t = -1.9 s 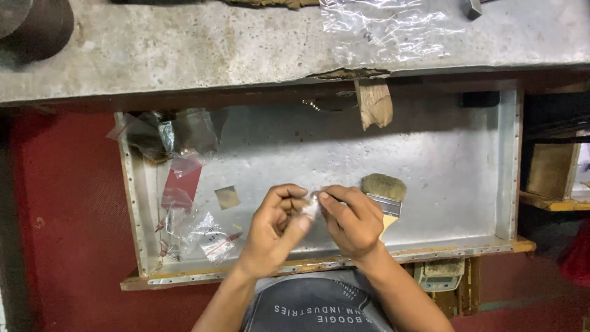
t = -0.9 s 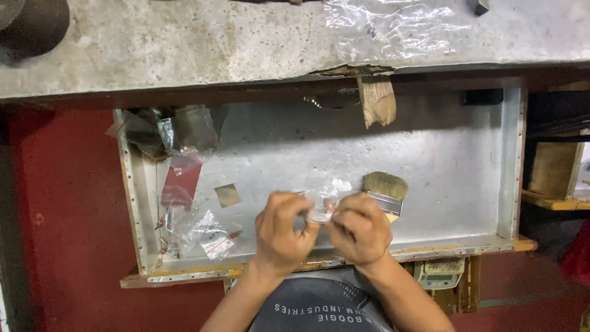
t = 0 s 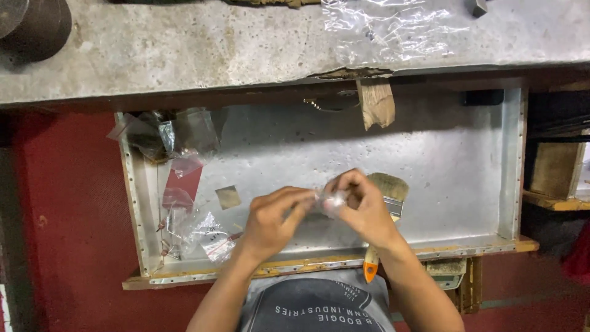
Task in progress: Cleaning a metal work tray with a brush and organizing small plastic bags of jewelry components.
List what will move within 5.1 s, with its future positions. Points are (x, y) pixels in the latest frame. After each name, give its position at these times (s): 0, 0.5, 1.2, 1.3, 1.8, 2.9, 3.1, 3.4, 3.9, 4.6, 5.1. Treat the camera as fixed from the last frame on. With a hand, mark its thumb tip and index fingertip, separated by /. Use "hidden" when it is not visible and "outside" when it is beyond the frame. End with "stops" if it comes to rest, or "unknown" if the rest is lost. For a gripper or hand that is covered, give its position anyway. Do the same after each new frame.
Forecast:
small clear plastic bag: (330, 201) (322, 201) (290, 219) (292, 221) (285, 220) (283, 222) (271, 215) (275, 210) (293, 213) (290, 201) (297, 196)
paintbrush with orange-tipped handle: (391, 210) (391, 210) (391, 210) (391, 210) (391, 210) (391, 210) (391, 210) (391, 210) (391, 210) (379, 210) (356, 209)
small square metal scoop: hidden (303, 198) (303, 198) (303, 198) (303, 198) (303, 198) (302, 197) (304, 193) (298, 195) (290, 198) (299, 199)
left hand: (311, 202)/(319, 196) (313, 213)/(307, 172) (293, 235)/(297, 205) (294, 238)/(299, 208) (291, 234)/(285, 210) (291, 240)/(289, 201) (278, 228)/(275, 193) (282, 227)/(281, 188) (291, 220)/(297, 195) (293, 202)/(287, 179) (302, 200)/(302, 177)
right hand: (326, 203)/(342, 196) (317, 200)/(324, 195) (319, 222)/(312, 219) (320, 217)/(313, 213) (307, 216)/(302, 215) (307, 221)/(319, 203) (300, 214)/(316, 198) (307, 209)/(316, 193) (308, 215)/(303, 205) (419, 232)/(367, 199) (363, 216)/(353, 205)

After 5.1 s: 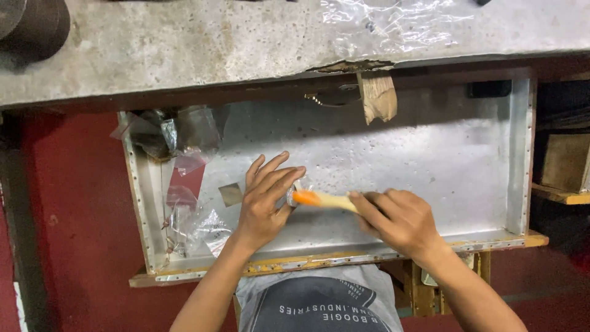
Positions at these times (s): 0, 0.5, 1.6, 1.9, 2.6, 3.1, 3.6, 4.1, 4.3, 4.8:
small clear plastic bag: (297, 191) (309, 196) (318, 193) (325, 183) (320, 193) (316, 202) (314, 199) (312, 201) (318, 204) (322, 210)
paintbrush with orange-tipped handle: (355, 203) (352, 179) (350, 188) stops
small square metal scoop: (299, 195) (307, 195) (357, 150) stops
left hand: (303, 195)/(301, 172) (311, 200)/(309, 176) (328, 209)/(309, 168) (320, 206)/(317, 197) (298, 197)/(307, 185) (292, 188)/(304, 196) (297, 185)/(304, 193) (302, 184)/(308, 198) (296, 184)/(302, 199) (299, 195)/(300, 207)
right hand: (364, 211)/(354, 200) (358, 191)/(357, 186) (319, 211)/(319, 202) (334, 194)/(330, 193) (333, 194)/(334, 205) (320, 203)/(324, 180) (317, 198)/(319, 184) (317, 191)/(322, 185) (334, 187)/(335, 182) (324, 205)/(330, 196)

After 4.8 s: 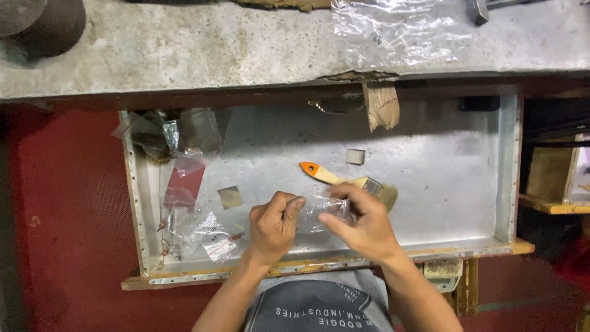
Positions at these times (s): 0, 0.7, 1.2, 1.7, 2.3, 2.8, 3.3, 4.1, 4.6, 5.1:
small clear plastic bag: (322, 212) (311, 197) (297, 200) (396, 170) (474, 151) stops
paintbrush with orange-tipped handle: (356, 184) (356, 184) (356, 184) (356, 184) (360, 191) (389, 248) (368, 222) (439, 194) stops
left hand: (300, 197)/(300, 209) (276, 187)/(287, 199) (251, 184)/(265, 196) (288, 195)/(288, 183) (331, 300)/(363, 304) (287, 187)/(321, 171) (274, 185)/(295, 163) (375, 270)/(353, 177) (481, 278)/(496, 159) (243, 197)/(300, 149)
right hand: (325, 207)/(330, 198) (314, 208)/(331, 183) (345, 213)/(354, 182) (430, 174)/(448, 179) (363, 206)/(385, 169) (338, 231)/(345, 223) (335, 231)/(334, 215) (396, 166)/(397, 164) (382, 215)/(386, 221) (326, 271)/(313, 199)

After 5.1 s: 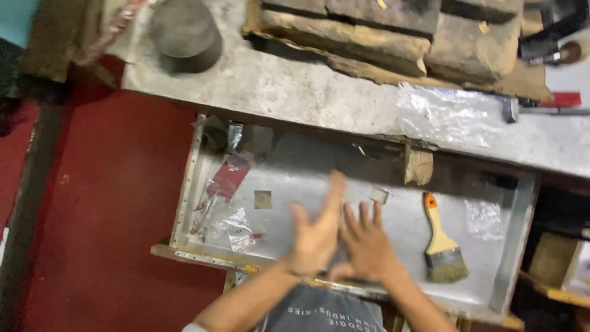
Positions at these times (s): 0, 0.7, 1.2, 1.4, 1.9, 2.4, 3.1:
larger crinkled clear plastic bag: (446, 114) (446, 114) (446, 114) (446, 114) (446, 114) (485, 177) outside
left hand: (294, 204)/(344, 178) (422, 306)/(450, 229) (443, 271)/(405, 160) (366, 240)/(379, 175) (352, 209)/(352, 180) (344, 207)/(349, 189) (337, 211)/(344, 192)
right hand: (333, 287)/(340, 222) (336, 300)/(344, 267) (384, 282)/(407, 240) (347, 272)/(349, 248) (504, 143)/(546, 128) (543, 148)/(573, 123) outside

